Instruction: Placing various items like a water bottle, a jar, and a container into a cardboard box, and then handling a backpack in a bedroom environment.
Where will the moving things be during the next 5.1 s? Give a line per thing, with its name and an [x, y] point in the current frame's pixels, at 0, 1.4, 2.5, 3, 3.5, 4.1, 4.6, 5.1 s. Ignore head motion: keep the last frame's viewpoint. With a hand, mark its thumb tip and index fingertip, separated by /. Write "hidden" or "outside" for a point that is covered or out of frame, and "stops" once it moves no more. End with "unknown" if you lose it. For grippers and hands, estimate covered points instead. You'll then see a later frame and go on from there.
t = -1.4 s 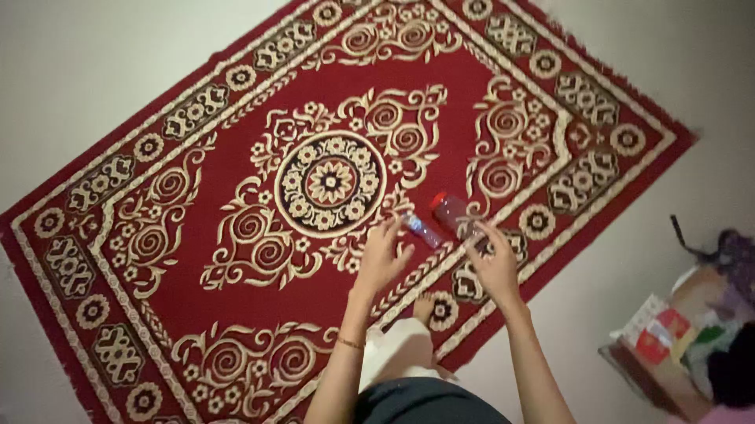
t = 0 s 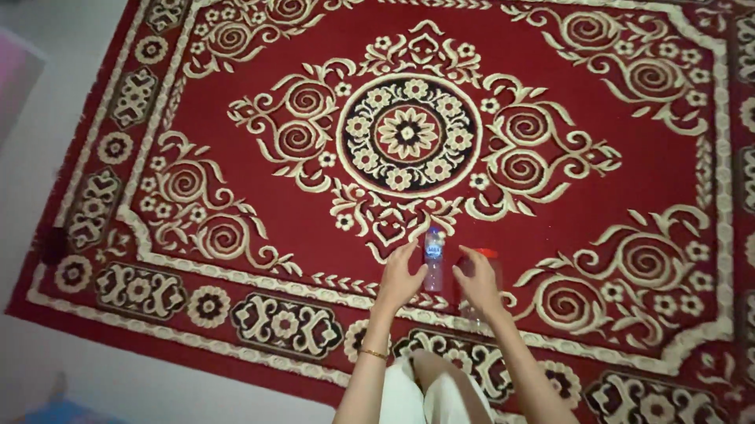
clear water bottle with blue cap: [434, 258] [428, 258] [348, 280] outside outside outside outside outside
left hand: [426, 266]/[414, 239] [423, 259]/[416, 235] [353, 288]/[323, 256] outside outside outside outside outside
right hand: [454, 267]/[462, 245] [424, 246]/[434, 228] [343, 275]/[340, 243] outside/[173, 395] outside outside outside outside

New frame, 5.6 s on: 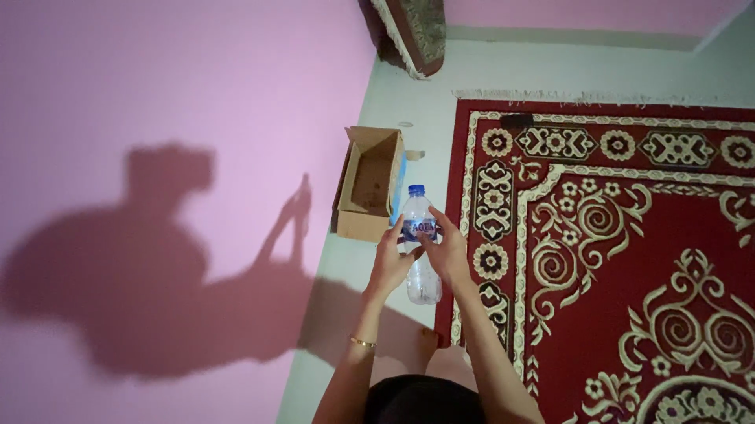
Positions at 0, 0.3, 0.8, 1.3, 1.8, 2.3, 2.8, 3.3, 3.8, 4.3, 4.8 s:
clear water bottle with blue cap: [421, 245] [418, 235] [412, 203] [385, 152] [364, 137] [366, 136] [364, 142] [354, 173] [359, 183] [370, 193] [371, 207]
left hand: [422, 250]/[401, 212] [419, 241]/[400, 204] [413, 209]/[398, 175] [387, 158]/[375, 126] [367, 146]/[355, 115] [368, 146]/[356, 118] [364, 143]/[351, 126] [355, 175]/[351, 172] [361, 185]/[351, 180] [371, 192]/[359, 192] [372, 201]/[356, 208]
right hand: [419, 235]/[432, 207] [416, 225]/[429, 198] [412, 195]/[424, 171] [388, 146]/[401, 125] [367, 133]/[378, 112] [367, 126]/[376, 108] [372, 141]/[377, 128] [361, 172]/[363, 163] [362, 182]/[360, 178] [372, 193]/[372, 189] [376, 209]/[375, 205]

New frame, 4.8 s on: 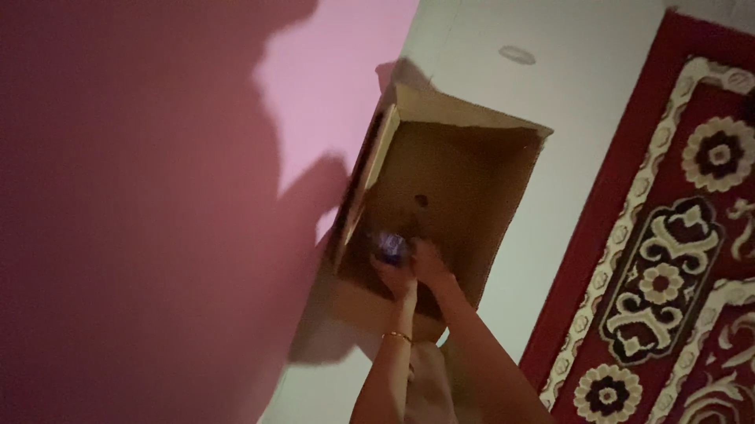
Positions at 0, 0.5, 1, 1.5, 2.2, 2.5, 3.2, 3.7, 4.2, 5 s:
clear water bottle with blue cap: [402, 250] [405, 249] [407, 257] [406, 270] [406, 270] [406, 270] [406, 270] hidden hidden hidden
left hand: [408, 249]/[372, 249] [409, 241]/[368, 242] [408, 239]/[371, 240] [408, 254]/[375, 254] outside outside unknown
right hand: [411, 252]/[409, 238] [416, 253]/[413, 240] [417, 261]/[418, 252] [417, 258]/[419, 238] outside outside unknown

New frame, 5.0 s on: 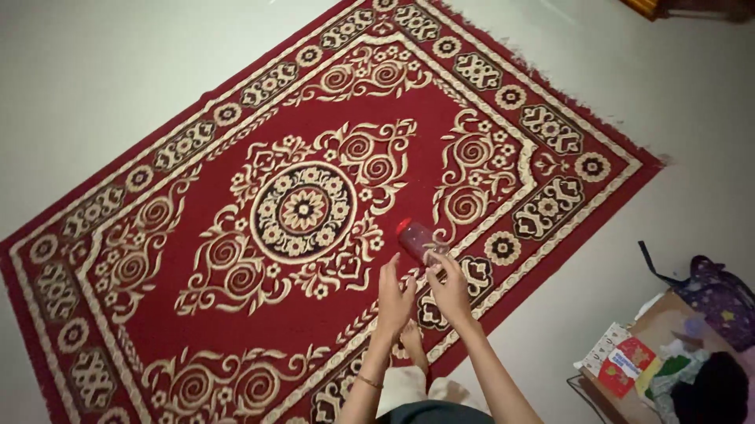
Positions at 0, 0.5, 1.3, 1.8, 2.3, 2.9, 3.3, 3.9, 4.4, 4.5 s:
clear plastic jar with red lid: [420, 244] [420, 244] [420, 244] [420, 244] [420, 244] [417, 247] [416, 248] [392, 245] [385, 257] [379, 268]
left hand: [412, 277]/[396, 254] [420, 239]/[405, 216] [423, 227]/[402, 220] [408, 249]/[391, 246] [407, 246]/[393, 249] [411, 244]/[392, 248] [411, 246]/[392, 249] [387, 243]/[363, 248] [376, 257]/[349, 268] [371, 270]/[343, 283]
right hand: [428, 270]/[431, 252] [436, 233]/[439, 218] [442, 203]/[440, 192] [422, 224]/[422, 214] [410, 231]/[413, 220] [407, 234]/[409, 223] [406, 238]/[407, 228] [383, 236]/[380, 220] [371, 247]/[363, 231] [364, 259]/[352, 241]

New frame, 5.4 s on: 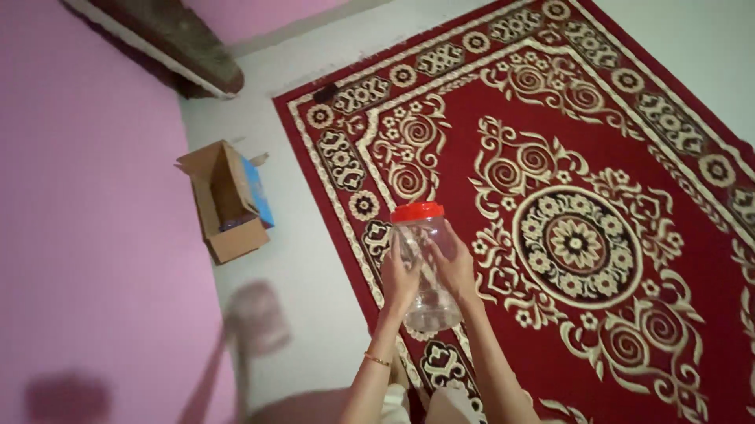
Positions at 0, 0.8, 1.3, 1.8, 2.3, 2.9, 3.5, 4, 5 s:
clear plastic jar with red lid: [426, 266] [318, 226] [267, 195] [228, 154] [186, 153] [131, 159] [132, 162] [152, 169] [188, 175]
left hand: [422, 257]/[396, 230] [312, 217]/[276, 200] [257, 187]/[219, 183] [220, 148]/[181, 147] [182, 152]/[142, 150] [139, 166]/[103, 158] [127, 168]/[118, 173] [149, 179]/[138, 184] [185, 189]/[187, 192]
right hand: [430, 242]/[445, 220] [314, 202]/[326, 179] [261, 174]/[265, 150] [212, 134]/[219, 117] [172, 136]/[180, 118] [120, 141]/[129, 121] [135, 155]/[151, 135] [162, 173]/[173, 154] [197, 171]/[211, 174]

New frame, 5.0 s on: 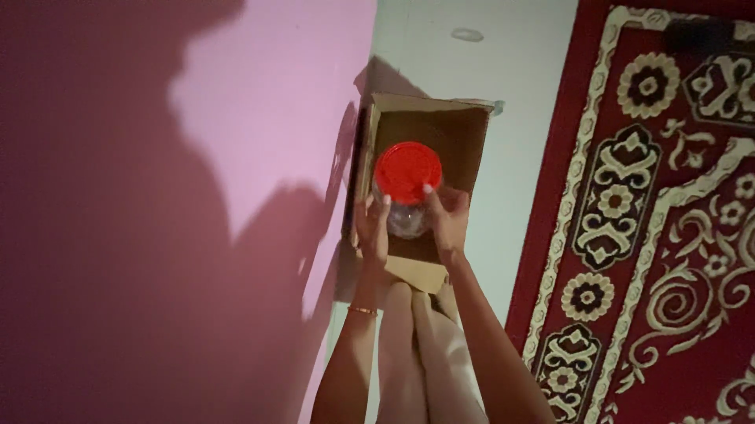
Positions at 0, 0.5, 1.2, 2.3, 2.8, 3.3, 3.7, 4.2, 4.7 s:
clear plastic jar with red lid: [408, 191] [407, 159] [395, 137] [406, 136] [406, 136] [406, 136] [406, 136] hidden hidden
left hand: [384, 200]/[378, 190] [393, 175]/[380, 162] [387, 159]/[369, 147] [392, 239]/[363, 217] [502, 321]/[468, 270] outside/[710, 363] outside outside outside
right hand: [429, 188]/[440, 190] [421, 168]/[441, 160] [402, 155]/[424, 139] [438, 236]/[452, 219] [548, 312]/[560, 289] outside outside outside outside

